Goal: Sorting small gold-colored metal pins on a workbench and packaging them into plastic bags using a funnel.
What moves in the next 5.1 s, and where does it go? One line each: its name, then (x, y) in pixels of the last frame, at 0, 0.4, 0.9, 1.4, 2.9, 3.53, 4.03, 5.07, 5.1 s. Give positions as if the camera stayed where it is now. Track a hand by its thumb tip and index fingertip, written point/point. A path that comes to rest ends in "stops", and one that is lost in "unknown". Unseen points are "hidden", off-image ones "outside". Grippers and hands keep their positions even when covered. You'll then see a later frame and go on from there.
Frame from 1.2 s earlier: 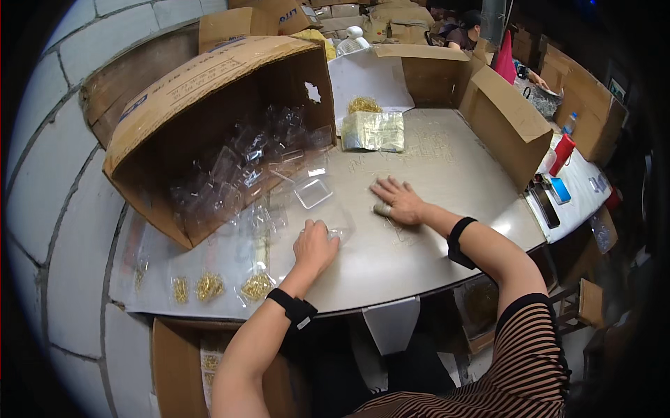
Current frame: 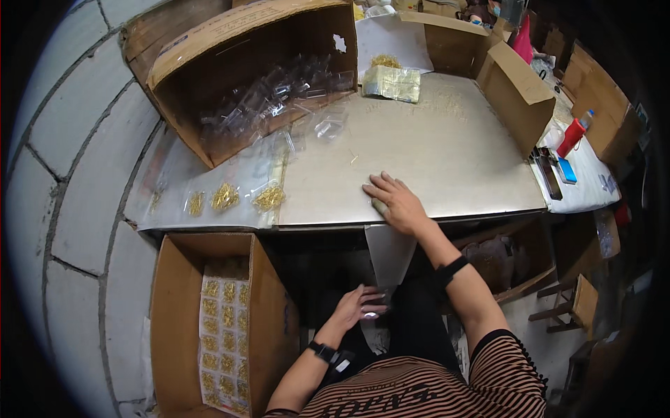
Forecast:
small clear plastic box: (372, 308) (394, 290) (379, 308) (376, 303) (372, 312) (385, 294) (387, 291) (391, 311) (391, 311)
bunch of loose gold pins: (444, 104) (444, 104) (450, 102) (401, 141) (393, 185) (395, 190) (387, 286) hidden hidden
left hand: (362, 284)/(377, 289) (379, 266)/(400, 274) (378, 291)/(388, 297) (376, 291)/(379, 291) (366, 293)/(374, 289) (370, 272)/(384, 277) (375, 270)/(392, 275) (381, 298)/(390, 294) (382, 299)/(391, 295)
right hand: (375, 202)/(369, 185) (428, 258)/(417, 243) (458, 102)/(469, 97) (400, 169)/(396, 150) (390, 324)/(381, 304) (388, 231)/(391, 209) (430, 264)/(423, 248) (412, 309)/(412, 303) (410, 309)/(410, 307)

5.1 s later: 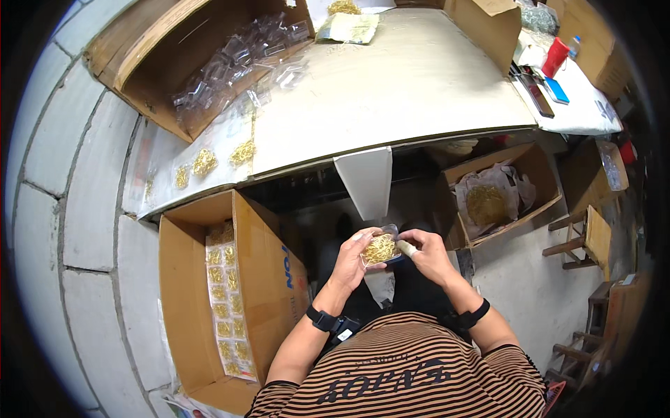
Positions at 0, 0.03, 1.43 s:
right hand: (402, 243)/(402, 237) (400, 244)/(401, 242) (397, 257)/(383, 231)

